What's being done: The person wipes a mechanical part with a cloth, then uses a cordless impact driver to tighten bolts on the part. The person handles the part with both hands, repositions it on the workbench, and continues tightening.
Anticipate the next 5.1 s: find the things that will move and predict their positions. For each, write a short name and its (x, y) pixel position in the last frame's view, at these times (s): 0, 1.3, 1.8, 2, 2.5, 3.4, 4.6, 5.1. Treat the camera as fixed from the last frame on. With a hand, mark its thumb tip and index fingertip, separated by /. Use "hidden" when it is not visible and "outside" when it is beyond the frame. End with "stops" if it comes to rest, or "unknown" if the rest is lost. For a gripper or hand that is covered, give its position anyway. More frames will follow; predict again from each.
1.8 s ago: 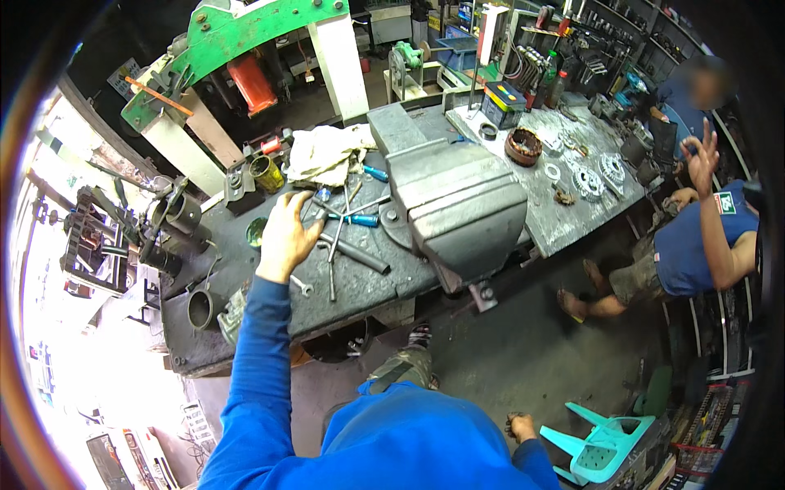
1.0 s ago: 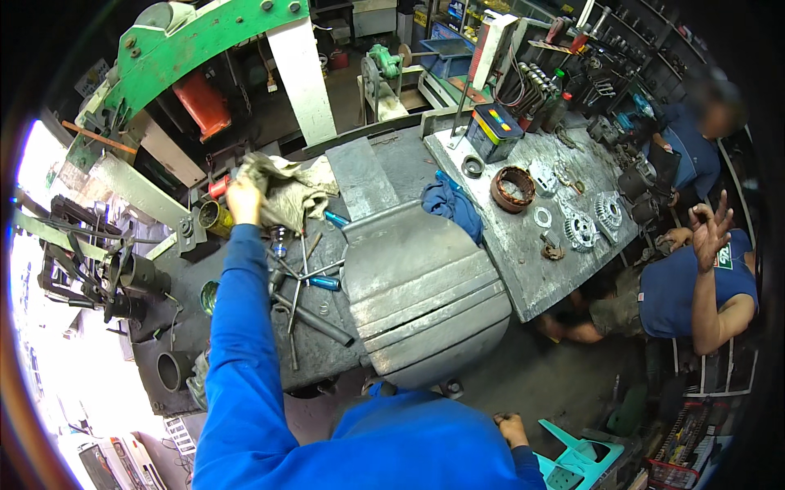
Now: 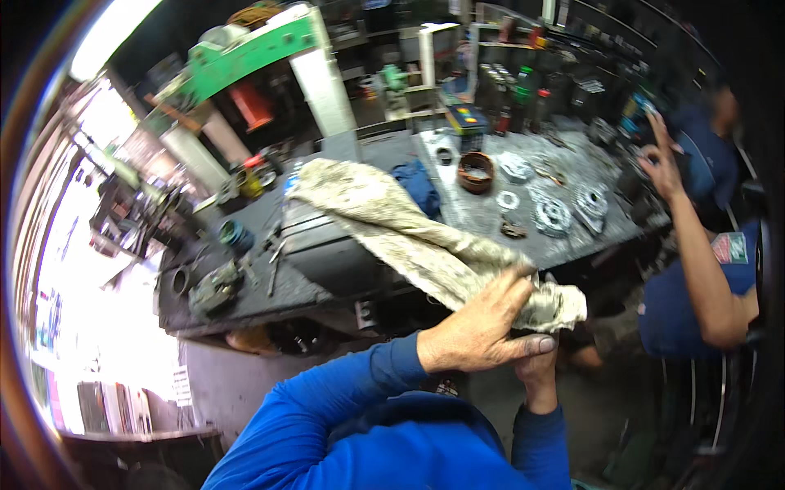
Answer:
cream floral-patterned cloth: (423, 245) (390, 220) (379, 222) (378, 228) (375, 235) (377, 233) (402, 194) (371, 181)
clear plastic bottle with blue label: (292, 184) (286, 178) (336, 93) (375, 109) (383, 129) (387, 133) (374, 120) (374, 120)
left hand: (545, 349)/(536, 280) (282, 193)/(270, 186) (334, 81)/(330, 72) (374, 90)/(372, 82) (391, 110)/(387, 103) (391, 116)/(387, 105) (408, 216)/(428, 206) (398, 203)/(436, 195)
right hand: (515, 337)/(537, 284) (447, 324)/(456, 315) (435, 305)/(444, 296) (433, 307)/(442, 297) (437, 308)/(444, 296) (438, 310)/(445, 300) (486, 204)/(449, 175) (453, 156)/(437, 176)

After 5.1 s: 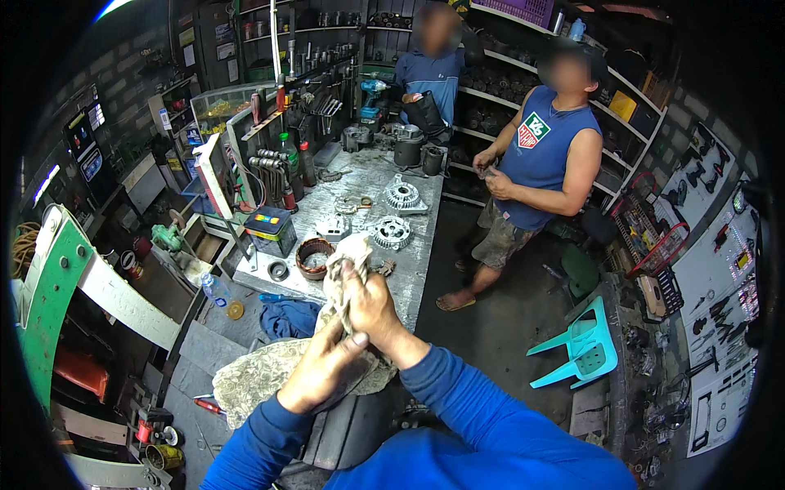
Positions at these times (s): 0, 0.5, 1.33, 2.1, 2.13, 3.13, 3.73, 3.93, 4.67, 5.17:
cream floral-patterned cloth: (313, 349) (306, 374) (302, 353) (308, 341) (309, 331) (289, 326) (286, 320) (282, 322) (282, 324) (269, 363)
left hand: (364, 339)/(359, 305) (327, 372)/(343, 337) (309, 348)/(347, 314) (313, 340)/(320, 319) (319, 340)/(321, 314) (281, 303)/(303, 296) (283, 303)/(297, 290) (268, 296)/(286, 286) (288, 302)/(302, 288) (329, 326)/(333, 307)
right hand: (343, 264)/(336, 291) (313, 403)/(307, 346) (338, 324)/(336, 286) (321, 343)/(305, 321) (331, 324)/(309, 310) (308, 359)/(305, 338) (304, 348)/(305, 344) (299, 349)/(305, 342) (308, 352)/(308, 338) (329, 310)/(322, 307)

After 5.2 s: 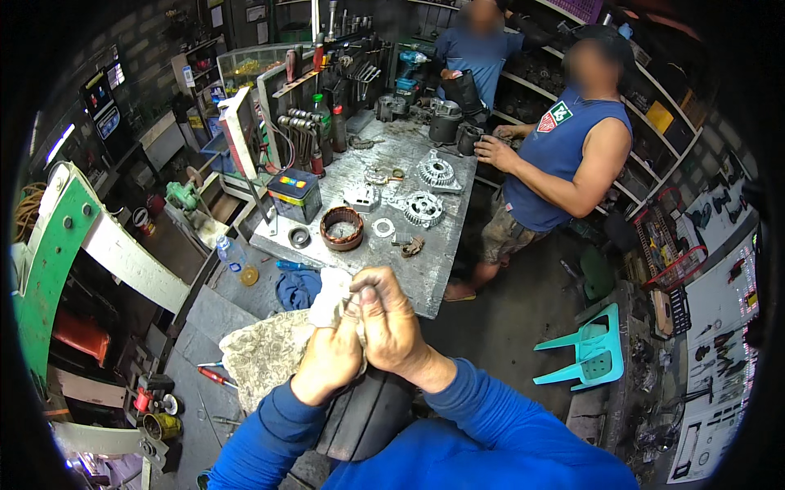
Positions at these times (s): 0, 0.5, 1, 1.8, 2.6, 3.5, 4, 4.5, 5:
cream floral-patterned cloth: (288, 343) (320, 297) (297, 282) (310, 282) (382, 270) (310, 281) (348, 280) (316, 288) (311, 290)
left hand: (358, 307)/(364, 285) (362, 312)/(360, 289) (275, 272)/(304, 253) (304, 285)/(331, 277) (362, 325)/(332, 263) (257, 284)/(303, 255) (386, 342)/(371, 299) (298, 280)/(322, 263) (295, 273)/(317, 260)
right hand: (364, 290)/(355, 287) (353, 342)/(348, 307) (332, 332)/(340, 306) (334, 328)/(358, 261) (448, 231)/(415, 220) (316, 353)/(313, 292) (400, 229)/(384, 233) (321, 343)/(315, 311) (322, 343)/(339, 331)

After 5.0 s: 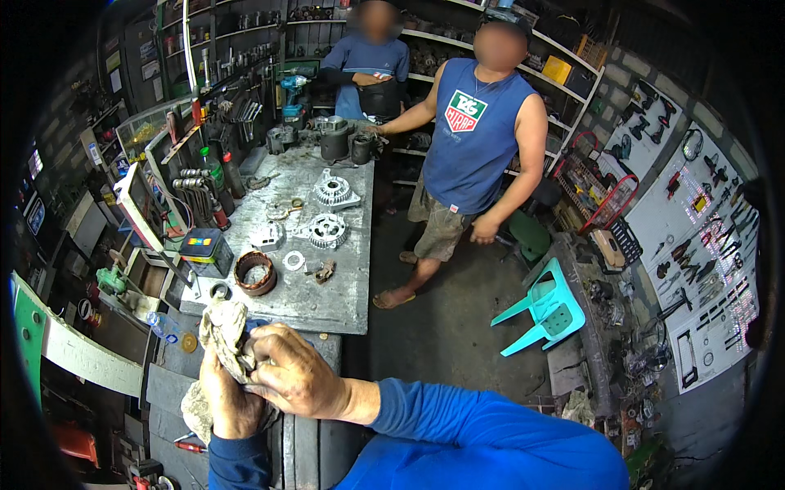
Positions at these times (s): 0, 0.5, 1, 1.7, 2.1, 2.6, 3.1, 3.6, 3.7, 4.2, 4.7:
cream floral-patterned cloth: (227, 345) (234, 343) (235, 352) (276, 322) (232, 371) (263, 323) (232, 352) (223, 384) (224, 385) (226, 383) (252, 352)
left hand: (211, 332)/(226, 315) (234, 348)/(234, 322) (211, 354)/(237, 327) (281, 362)/(253, 327) (296, 397)/(271, 331) (227, 351)/(243, 321) (222, 333)/(239, 319) (233, 348)/(266, 329) (274, 362)/(279, 327) (276, 364)/(259, 325) (277, 362)/(248, 315)
right hand: (251, 391)/(260, 376) (263, 382)/(241, 352) (248, 411)/(224, 348) (315, 269)/(297, 257) (267, 327)/(266, 323) (297, 337)/(276, 296) (258, 385)/(254, 368) (263, 370)/(246, 335) (274, 333)/(264, 320) (283, 378)/(255, 340) (273, 351)/(278, 336)

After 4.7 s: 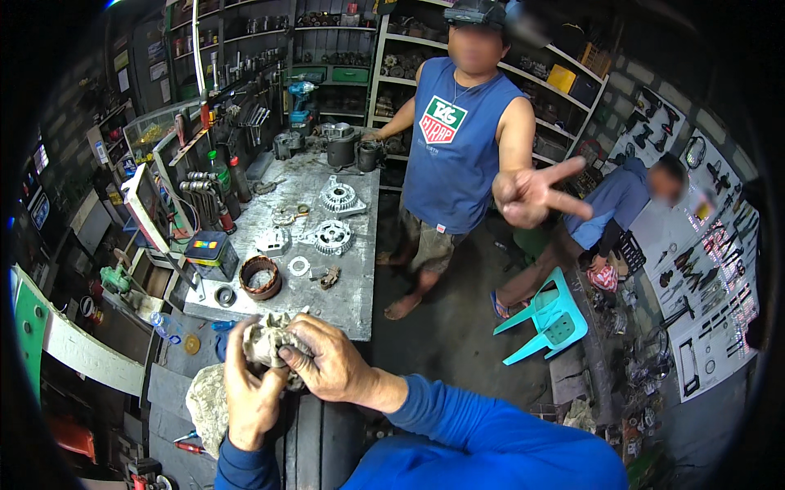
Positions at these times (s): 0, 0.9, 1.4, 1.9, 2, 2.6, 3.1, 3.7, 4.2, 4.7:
cream floral-patterned cloth: (258, 355) (268, 380) (263, 361) (258, 362) (255, 360) (263, 355) (274, 394) (259, 392) (281, 394) (281, 393)
left hand: (282, 365)/(253, 319) (261, 344)/(253, 376) (272, 357)/(274, 338) (233, 335)/(228, 328) (228, 334)/(216, 322) (242, 364)/(227, 340) (368, 410)/(310, 387) (307, 391)/(288, 373) (339, 400)/(291, 381) (344, 410)/(322, 402)
right hand: (279, 355)/(284, 340) (289, 368)/(285, 357) (293, 389)/(268, 358) (293, 394)/(294, 370) (311, 394)/(312, 370) (337, 411)/(318, 351) (314, 382)/(308, 367) (337, 421)/(312, 394) (361, 413)/(357, 386) (372, 398)/(366, 390)

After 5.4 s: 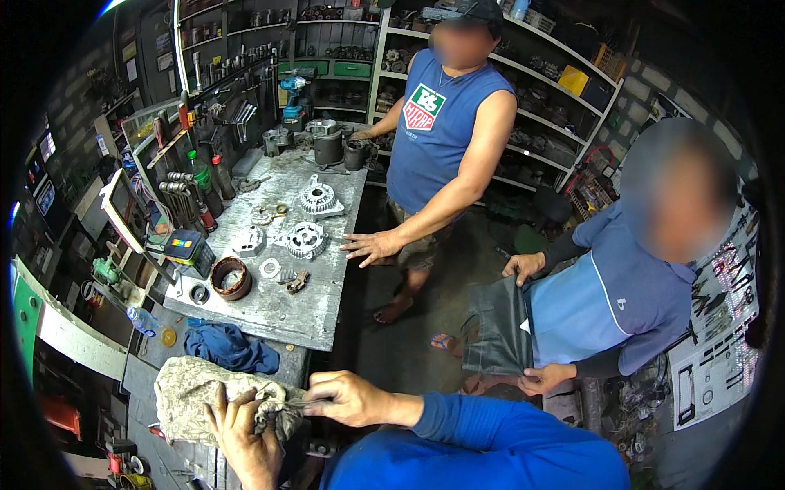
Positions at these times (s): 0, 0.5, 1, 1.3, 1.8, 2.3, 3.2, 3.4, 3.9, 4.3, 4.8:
left hand: (270, 419)/(263, 406) (271, 424)/(257, 412) (245, 419)/(243, 399) (250, 429)/(250, 417) (263, 433)/(251, 437) (273, 421)/(253, 408) (263, 433)/(254, 422) (275, 428)/(249, 423) (259, 421)/(252, 418) (263, 427)/(258, 412) (265, 427)/(250, 427)
right hand: (309, 417)/(302, 404) (383, 396)/(385, 388) (457, 415)/(466, 414) (444, 404)/(450, 401) (444, 404)/(449, 400) (443, 403)/(448, 403) (439, 407)/(444, 407) (437, 403)/(443, 403) stops

